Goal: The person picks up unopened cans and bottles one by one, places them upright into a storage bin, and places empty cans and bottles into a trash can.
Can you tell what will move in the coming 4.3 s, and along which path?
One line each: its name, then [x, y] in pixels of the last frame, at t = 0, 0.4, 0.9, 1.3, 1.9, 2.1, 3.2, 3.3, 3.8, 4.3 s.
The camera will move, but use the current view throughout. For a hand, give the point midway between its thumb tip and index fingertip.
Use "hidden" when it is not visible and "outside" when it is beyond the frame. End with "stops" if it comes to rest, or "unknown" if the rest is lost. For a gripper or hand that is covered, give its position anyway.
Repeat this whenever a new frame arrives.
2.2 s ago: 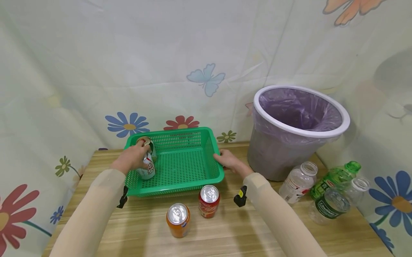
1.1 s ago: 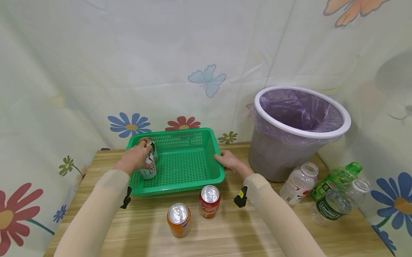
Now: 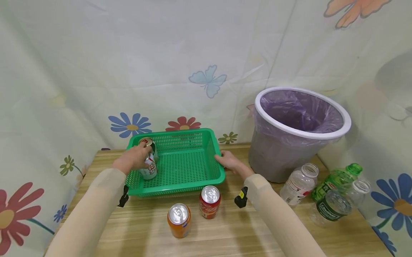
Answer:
left hand: [156, 159] [156, 158] [156, 158] [158, 161] [165, 168] [166, 170] [182, 185] [183, 188] [191, 199] [193, 208]

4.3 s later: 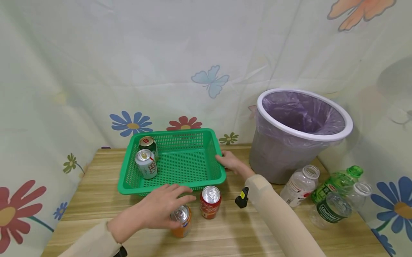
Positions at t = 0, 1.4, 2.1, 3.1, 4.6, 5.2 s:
left hand: [193, 208] [193, 220] [192, 221] [192, 221] [189, 220] [185, 218]

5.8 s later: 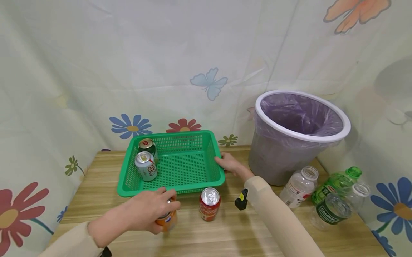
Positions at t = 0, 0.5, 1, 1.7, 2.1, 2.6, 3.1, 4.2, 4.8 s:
orange Fanta can: [166, 216] [160, 213] [151, 205] [138, 190] [136, 180] [137, 175] [139, 173] [140, 176] [142, 177]
left hand: [175, 216] [169, 212] [160, 204] [147, 187] [144, 176] [147, 171] [148, 169] [150, 172] [151, 175]

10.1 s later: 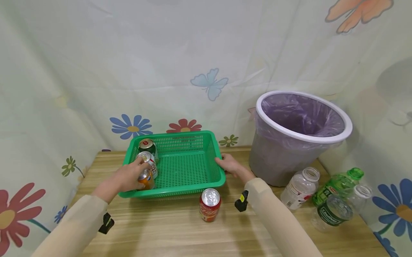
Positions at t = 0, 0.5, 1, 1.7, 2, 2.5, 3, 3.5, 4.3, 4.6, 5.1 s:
left hand: [153, 175] [153, 170] [166, 172] [191, 184] [201, 189] [213, 197] [221, 203] [223, 208] stops

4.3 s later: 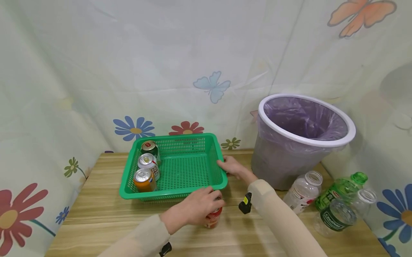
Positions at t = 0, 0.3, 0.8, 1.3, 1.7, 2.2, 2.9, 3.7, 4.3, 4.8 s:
red soda can: [212, 213] [212, 213] [212, 213] [213, 215] [214, 215] [213, 218] [208, 216] [191, 197] [181, 176] [179, 166]
left hand: [223, 210] [223, 211] [222, 212] [222, 213] [223, 213] [221, 216] [218, 215] [201, 196] [191, 173] [188, 162]

